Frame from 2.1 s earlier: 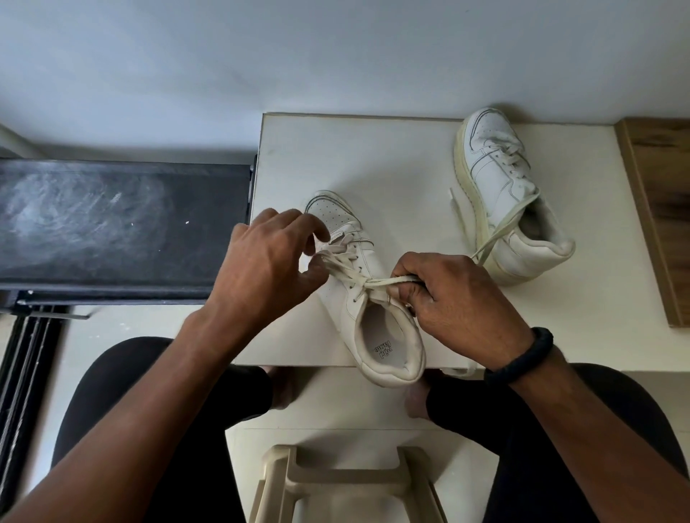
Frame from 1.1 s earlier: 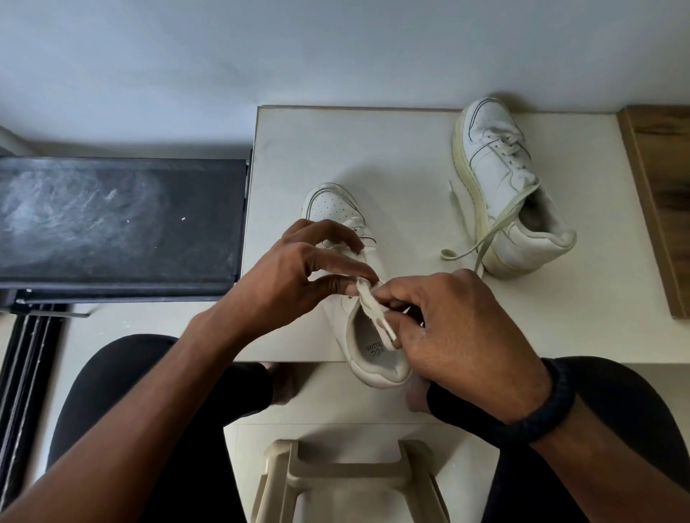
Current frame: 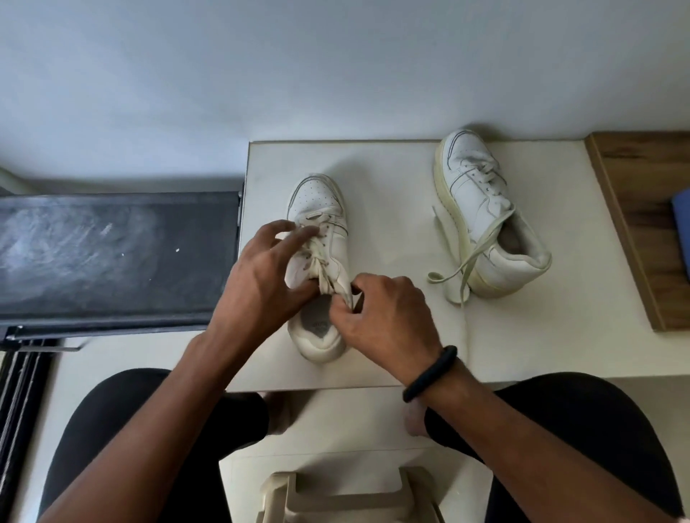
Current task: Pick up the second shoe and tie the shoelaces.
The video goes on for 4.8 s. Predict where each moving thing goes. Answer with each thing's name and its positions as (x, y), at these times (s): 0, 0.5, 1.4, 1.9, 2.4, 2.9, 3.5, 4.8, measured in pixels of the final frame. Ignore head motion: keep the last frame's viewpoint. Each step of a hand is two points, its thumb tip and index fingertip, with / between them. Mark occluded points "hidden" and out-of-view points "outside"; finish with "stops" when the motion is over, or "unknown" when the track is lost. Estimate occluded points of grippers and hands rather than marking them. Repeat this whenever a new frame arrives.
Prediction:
white sneaker: (320, 267) (314, 250) stops
white sneaker: (487, 216) (487, 216) (487, 208) (426, 239) (403, 261) (405, 264) (410, 267) (411, 270)
left hand: (318, 280)/(316, 228) (307, 264)/(309, 205) (495, 229)/(466, 192) (422, 268)/(402, 222) (387, 296)/(374, 247) (400, 273)/(388, 271) (375, 235)/(367, 255) (412, 250)/(391, 277)
right hand: (331, 293)/(354, 307) (329, 267)/(348, 272) (519, 243)/(517, 217) (450, 278)/(453, 243) (418, 302)/(422, 278) (435, 271)/(431, 258) (428, 254)/(429, 256) (435, 245)/(454, 295)

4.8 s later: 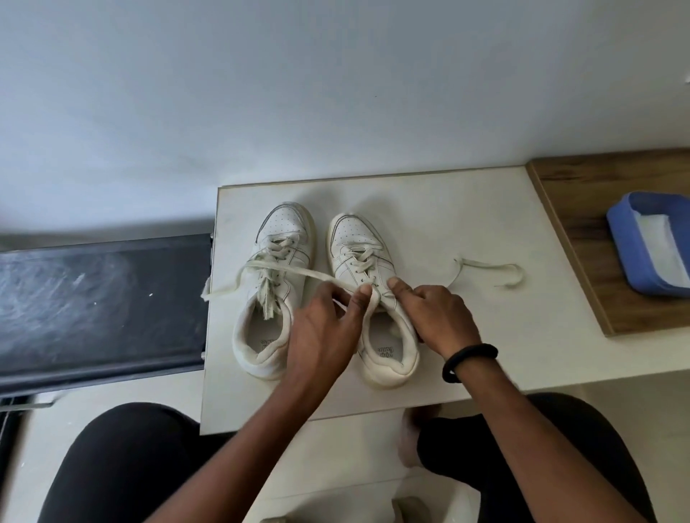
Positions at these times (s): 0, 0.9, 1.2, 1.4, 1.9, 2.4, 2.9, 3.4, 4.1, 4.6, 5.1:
left hand: (367, 279)/(351, 306) (365, 287)/(363, 307) (364, 300)/(382, 297) (368, 304)/(390, 295) (359, 302)/(368, 291) (367, 291)/(354, 290) (376, 301)/(360, 300) (357, 292)/(348, 287) (349, 285)/(341, 281) (364, 282)/(359, 289) (358, 282)/(362, 306)
right hand: (392, 273)/(414, 319) (402, 258)/(392, 244) (419, 242)/(403, 227) (397, 237)/(382, 227) (383, 247)/(367, 234) (372, 270)/(373, 285) (421, 243)/(418, 251) (483, 246)/(542, 228) (363, 290)/(361, 292) (369, 291)/(369, 299) (370, 288)/(367, 292)

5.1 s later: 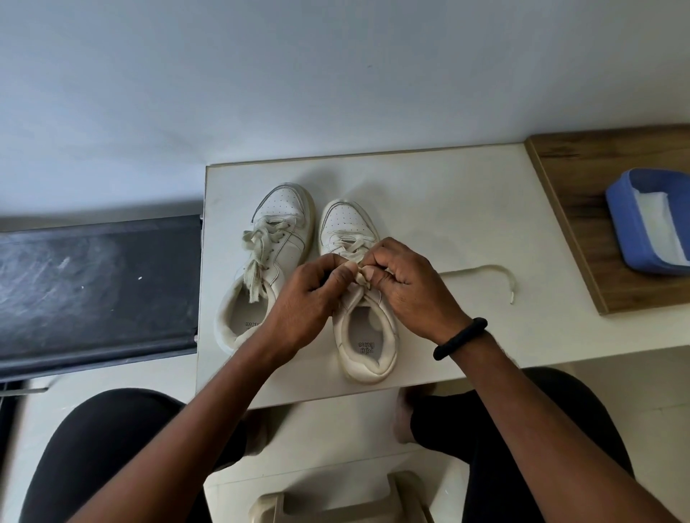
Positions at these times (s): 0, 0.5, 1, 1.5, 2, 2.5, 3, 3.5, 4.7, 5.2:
left hand: (352, 262)/(356, 287) (346, 261)/(351, 284) (347, 258)/(348, 280) (343, 259)/(348, 279) (342, 258)/(348, 279) (348, 264)/(344, 269) (186, 255)/(187, 265) (343, 288)/(353, 271) (297, 291)/(311, 293) (328, 261)/(321, 264)
right hand: (364, 268)/(361, 273) (356, 280)/(363, 277) (378, 273)/(391, 285) (512, 216)/(509, 217) (465, 204)/(458, 201) (381, 263)/(381, 267) (383, 268)/(381, 277) (382, 273)/(375, 274) (399, 287)/(399, 291) (404, 260)/(406, 276)

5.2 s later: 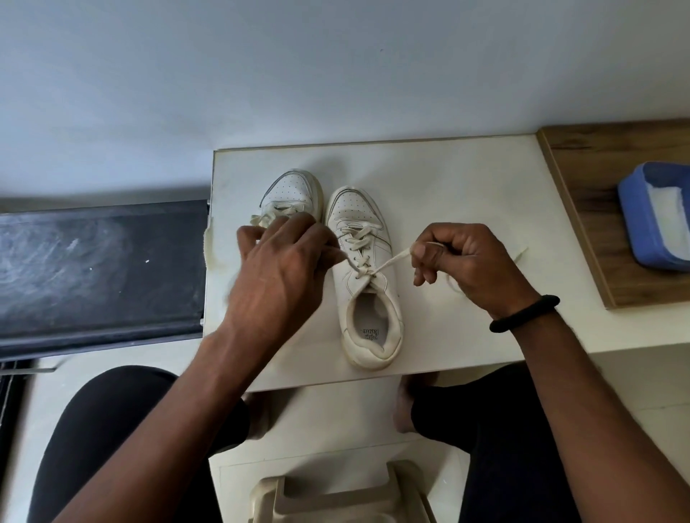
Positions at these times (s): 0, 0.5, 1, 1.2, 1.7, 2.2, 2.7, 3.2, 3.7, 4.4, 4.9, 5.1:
left hand: (336, 246)/(329, 249) (349, 235)/(357, 247) (341, 238)/(355, 232) (337, 227)/(353, 249) (342, 251)/(365, 230) (348, 246)/(350, 245) (344, 279)/(355, 234) (351, 258)/(364, 243) (351, 246)/(357, 257) (369, 258)/(347, 247) (357, 246)/(342, 253) (356, 250)/(342, 257)
right hand: (413, 247)/(414, 264) (393, 220)/(381, 226) (400, 226)/(385, 214) (392, 225)/(378, 219) (396, 243)/(368, 222) (383, 235)/(376, 229) (377, 233)/(374, 234) (350, 256)/(349, 249) (382, 227)/(379, 232) (371, 249)/(359, 239) (377, 257)/(367, 232) (367, 248)/(365, 242)

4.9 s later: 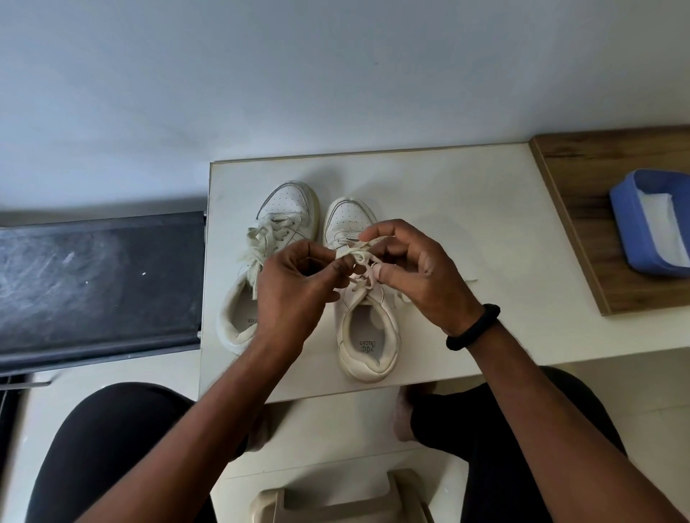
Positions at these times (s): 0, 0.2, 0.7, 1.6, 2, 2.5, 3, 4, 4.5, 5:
left hand: (353, 257)/(339, 265) (352, 261)/(339, 269) (358, 253)/(353, 262) (349, 256)/(340, 257) (351, 254)/(343, 255) (348, 253)/(342, 264) (347, 253)/(345, 265) (349, 255)/(344, 266) (342, 260)/(334, 268) (316, 271)/(305, 274)
right hand: (373, 268)/(363, 243) (364, 260)/(362, 253) (378, 237)/(372, 242) (361, 275)/(359, 266) (363, 269)/(363, 275) (380, 260)/(384, 248) (357, 272)/(364, 277) (370, 276)/(372, 279) (402, 287)/(410, 292) (416, 294)/(418, 298)

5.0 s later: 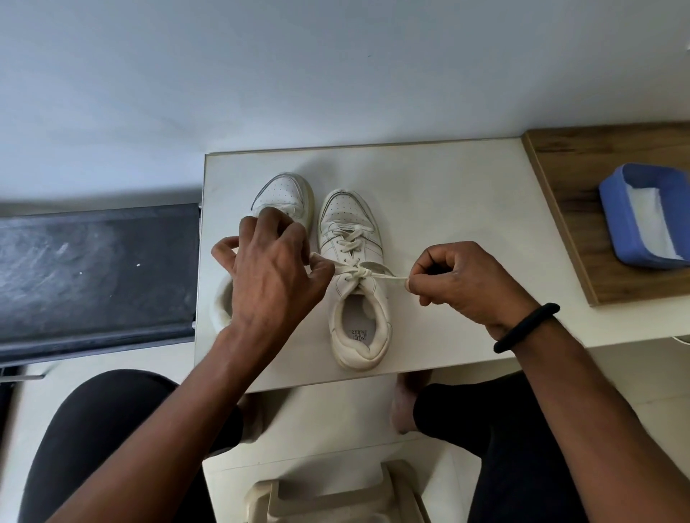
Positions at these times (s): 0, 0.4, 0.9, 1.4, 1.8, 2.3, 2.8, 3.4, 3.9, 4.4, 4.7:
left hand: (312, 261)/(301, 264) (308, 268)/(297, 271) (309, 267)/(303, 271) (315, 278)/(302, 284) (311, 254)/(324, 243) (372, 273)/(362, 268) (285, 243)/(303, 213) (227, 205)/(223, 196) (225, 201)/(243, 174) (351, 271)/(362, 262) (354, 267)/(356, 261)
right hand: (411, 283)/(413, 287) (416, 289)/(418, 292) (412, 277)/(417, 276) (419, 296)/(417, 296) (408, 256)/(391, 236) (384, 261)/(379, 258) (400, 252)/(390, 250) (485, 221)/(474, 215) (476, 221)/(463, 202) (493, 194)/(467, 188) (449, 218)/(441, 204)

